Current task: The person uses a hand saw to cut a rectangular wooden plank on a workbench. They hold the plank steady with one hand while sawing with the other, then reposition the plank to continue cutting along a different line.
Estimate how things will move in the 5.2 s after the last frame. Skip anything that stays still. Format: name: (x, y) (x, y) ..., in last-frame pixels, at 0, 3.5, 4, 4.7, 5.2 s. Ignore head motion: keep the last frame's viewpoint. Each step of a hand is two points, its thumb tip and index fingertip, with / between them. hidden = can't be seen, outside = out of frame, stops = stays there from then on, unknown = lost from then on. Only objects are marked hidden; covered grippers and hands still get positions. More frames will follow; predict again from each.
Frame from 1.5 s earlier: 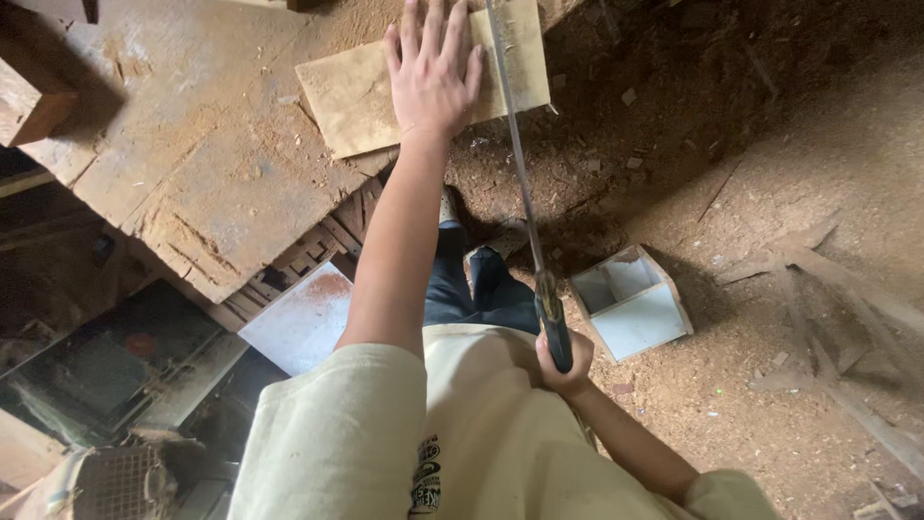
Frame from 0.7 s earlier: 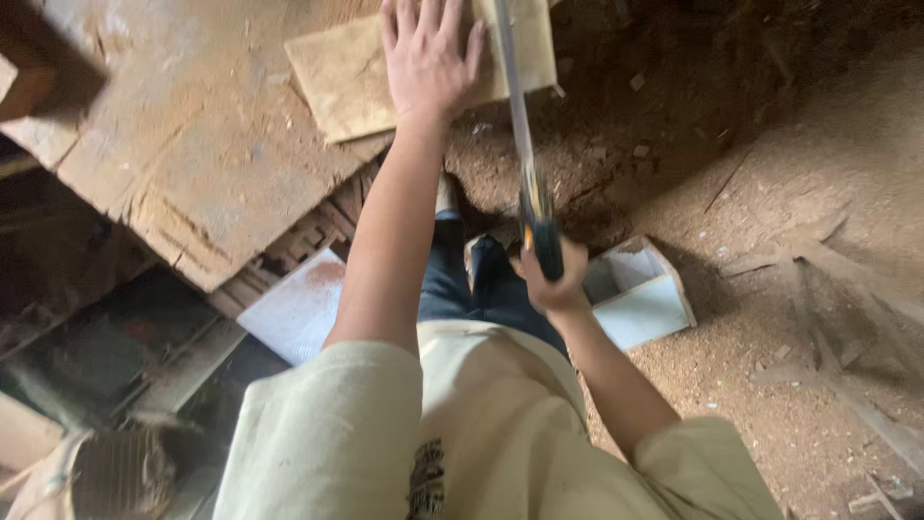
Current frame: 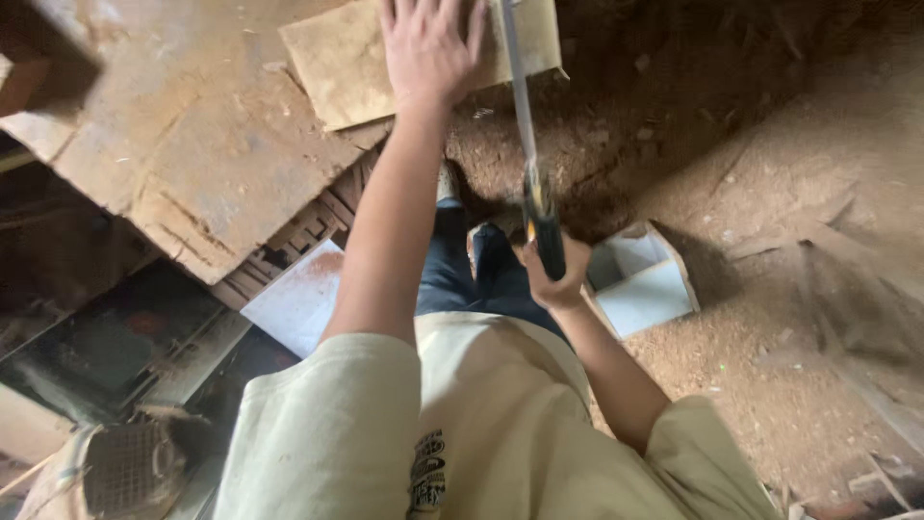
hand saw with black and yellow handle: (527, 142) (511, 169) (524, 217) (510, 168) (502, 84)
left hand: (476, 16)/outside (467, 3)/outside outside (460, 6)/outside outside
right hand: (529, 259)/(533, 265) (520, 273)/(526, 285) (524, 302)/(529, 302) (517, 273)/(521, 277) (503, 203)/(516, 197)

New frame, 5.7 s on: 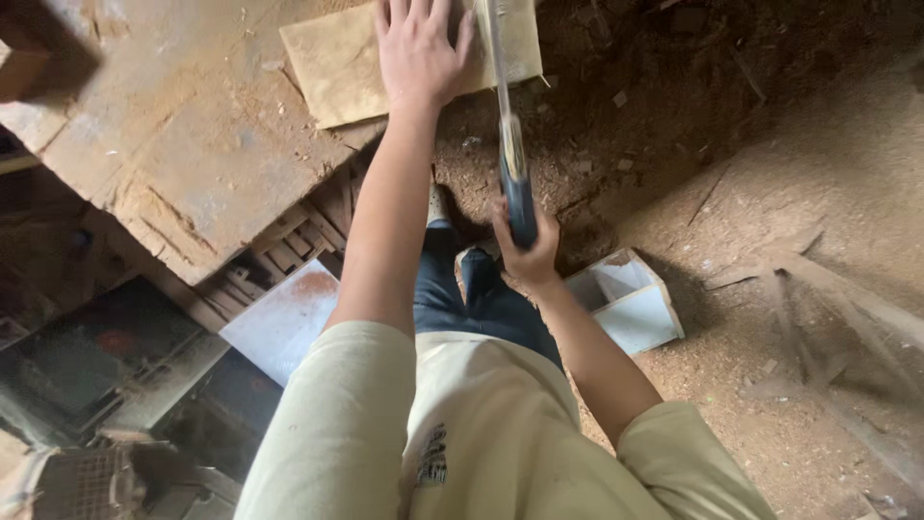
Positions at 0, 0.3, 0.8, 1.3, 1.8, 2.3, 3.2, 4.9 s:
hand saw with black and yellow handle: (504, 104) (521, 184) (518, 183) (515, 141) (507, 103) (512, 72) (528, 188) (533, 228)
right hand: (499, 221)/(503, 212) (527, 290)/(527, 287) (524, 284)/(522, 280) (515, 247)/(517, 253) (510, 218)/(509, 222) (506, 193)/(507, 198) (537, 299)/(536, 296) (544, 326)/(545, 324)

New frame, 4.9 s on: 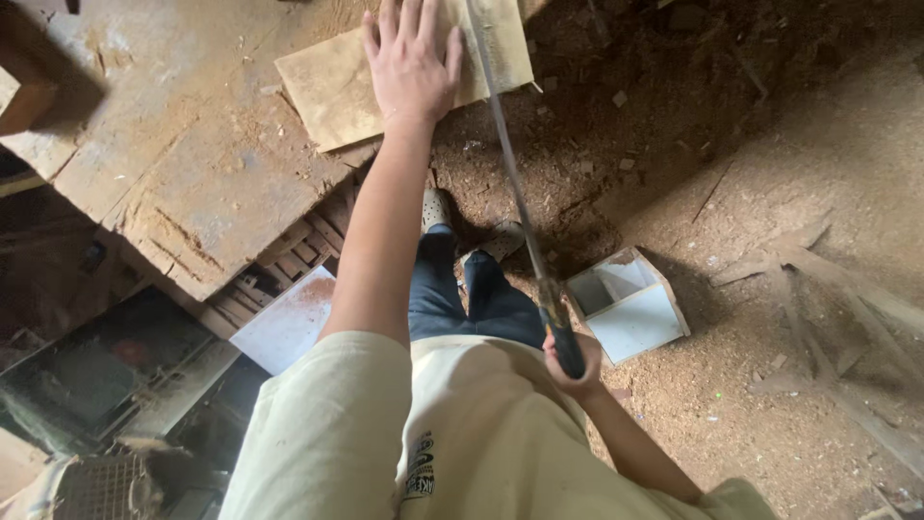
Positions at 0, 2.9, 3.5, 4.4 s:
hand saw with black and yellow handle: (530, 243) (509, 187) (506, 179) (517, 209)
left hand: (453, 29)/outside (452, 13)/outside (452, 18)/outside (435, 20)/outside
right hand: (544, 338)/(544, 336) (523, 292)/(525, 288) (516, 281)/(515, 280) (540, 312)/(538, 310)

